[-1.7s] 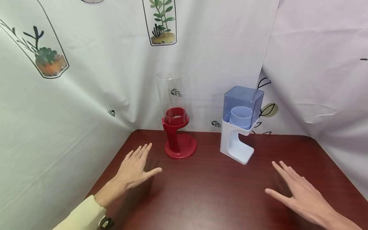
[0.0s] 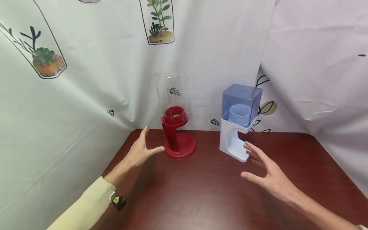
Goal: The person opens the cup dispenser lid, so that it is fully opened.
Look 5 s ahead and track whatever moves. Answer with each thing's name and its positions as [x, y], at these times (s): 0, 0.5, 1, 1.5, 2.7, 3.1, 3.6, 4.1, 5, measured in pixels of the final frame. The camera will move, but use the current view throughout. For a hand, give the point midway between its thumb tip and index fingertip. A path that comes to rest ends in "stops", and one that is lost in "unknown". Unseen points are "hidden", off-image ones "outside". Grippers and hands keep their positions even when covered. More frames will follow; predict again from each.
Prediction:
red cup dispenser base: [175, 133] [175, 133] [175, 133] [175, 133] [176, 132] [176, 133] [176, 132] [178, 135] [182, 142]
clear cylindrical dispenser lid: [171, 98] [171, 98] [171, 98] [171, 98] [171, 98] [172, 99] [172, 99] [173, 100] [179, 104]
left hand: [151, 136] [154, 132] [158, 124] [163, 120] [166, 121] [167, 122] [167, 123] [168, 126] [172, 133]
right hand: [242, 159] [231, 153] [222, 145] [215, 138] [210, 129] [206, 124] [201, 121] [197, 122] [189, 119]

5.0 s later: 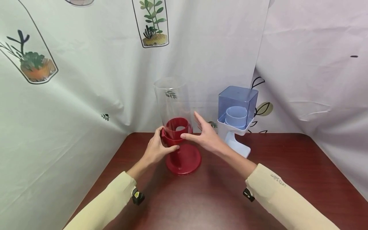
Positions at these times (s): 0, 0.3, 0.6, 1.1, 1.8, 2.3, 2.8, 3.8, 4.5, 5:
red cup dispenser base: [179, 146] [180, 148] [182, 149] [184, 151] [190, 155] [197, 158] [204, 161] [208, 163] stops
clear cylindrical dispenser lid: [174, 107] [176, 109] [177, 110] [180, 111] [189, 115] [197, 117] [205, 118] [210, 120] stops
left hand: [169, 137] [170, 139] [171, 140] [174, 142] [181, 146] [189, 149] [195, 151] [203, 149] stops
right hand: [185, 122] [184, 120] [183, 119] [184, 120] [191, 125] [198, 128] [205, 131] [210, 133] stops

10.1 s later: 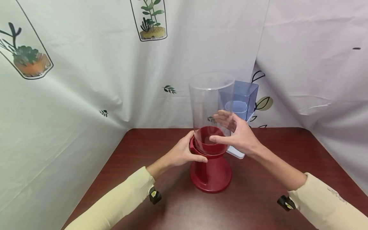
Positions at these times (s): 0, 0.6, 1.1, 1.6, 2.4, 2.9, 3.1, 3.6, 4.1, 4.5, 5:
red cup dispenser base: [209, 160] [208, 160] [209, 159] [209, 159] [209, 159] [209, 159] [208, 159] [206, 159] [199, 159] [190, 157] [179, 155]
clear cylindrical dispenser lid: [212, 112] [216, 111] [223, 108] [230, 107] [241, 109] [248, 111] [250, 111] [258, 111] [265, 119] [274, 127] [280, 134]
left hand: [203, 146] [203, 146] [203, 146] [204, 145] [204, 145] [203, 145] [204, 145] [200, 145] [192, 146] [183, 145] [171, 143]
right hand: [213, 125] [215, 124] [219, 120] [224, 122] [234, 123] [240, 125] [242, 126] [248, 127] [257, 133] [268, 139] [278, 145]

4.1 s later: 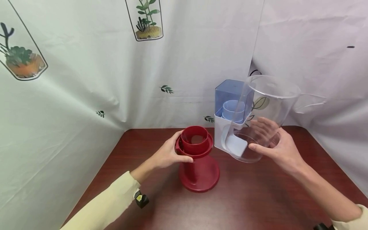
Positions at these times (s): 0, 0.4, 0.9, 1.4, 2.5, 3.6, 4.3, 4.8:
red cup dispenser base: [196, 158] [187, 157] [176, 155] [168, 153] [154, 149] [150, 145] stops
clear cylindrical dispenser lid: [261, 118] [270, 126] [277, 133] [280, 139] [289, 144] [287, 142] stops
left hand: [189, 145] [180, 145] [168, 144] [160, 142] [144, 138] [140, 134] stops
right hand: [254, 132] [264, 138] [274, 144] [280, 148] [290, 151] [286, 151] stops

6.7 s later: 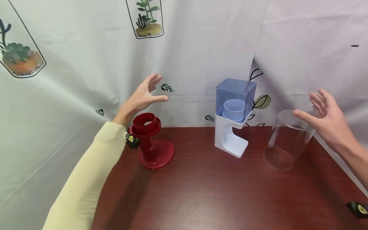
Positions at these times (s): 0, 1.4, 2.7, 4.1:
white cup dispenser with blue lid: [233, 116] [233, 116] [233, 117] [223, 127]
left hand: [159, 84] [221, 110] [227, 116] [215, 128]
right hand: [311, 99] [248, 101] [242, 105] [235, 115]

